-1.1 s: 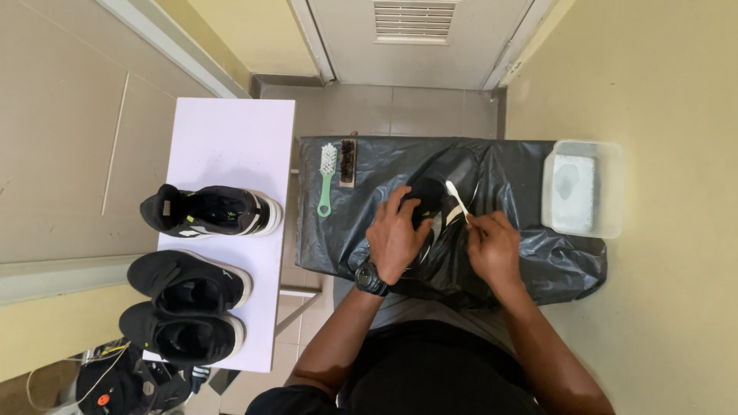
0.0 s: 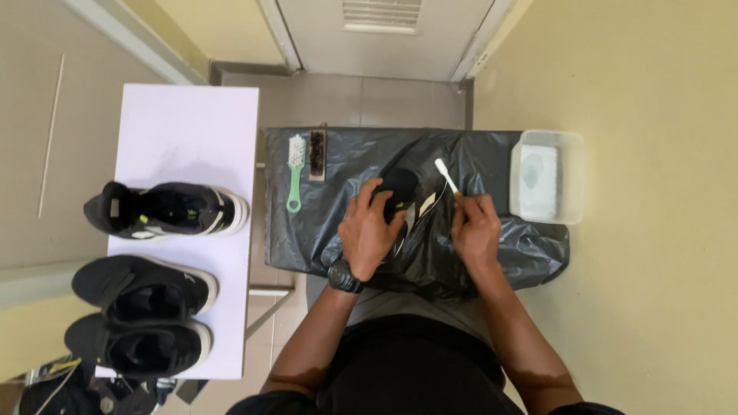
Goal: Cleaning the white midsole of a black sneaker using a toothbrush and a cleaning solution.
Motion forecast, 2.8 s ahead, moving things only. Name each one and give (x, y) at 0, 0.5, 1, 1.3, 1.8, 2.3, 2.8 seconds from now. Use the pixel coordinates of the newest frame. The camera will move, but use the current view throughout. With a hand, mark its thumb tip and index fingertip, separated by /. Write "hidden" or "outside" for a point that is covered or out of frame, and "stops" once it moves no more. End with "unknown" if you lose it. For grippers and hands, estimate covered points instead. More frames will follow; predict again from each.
white toothbrush: (451, 182) (433, 209) (446, 194) (458, 172) (445, 188) (422, 224) (448, 197)
right hand: (460, 204)/(455, 199) (440, 231)/(439, 223) (456, 212)/(452, 212) (469, 188)/(466, 190) (456, 210)/(449, 207) (434, 247)/(432, 241) (461, 217)/(454, 215)

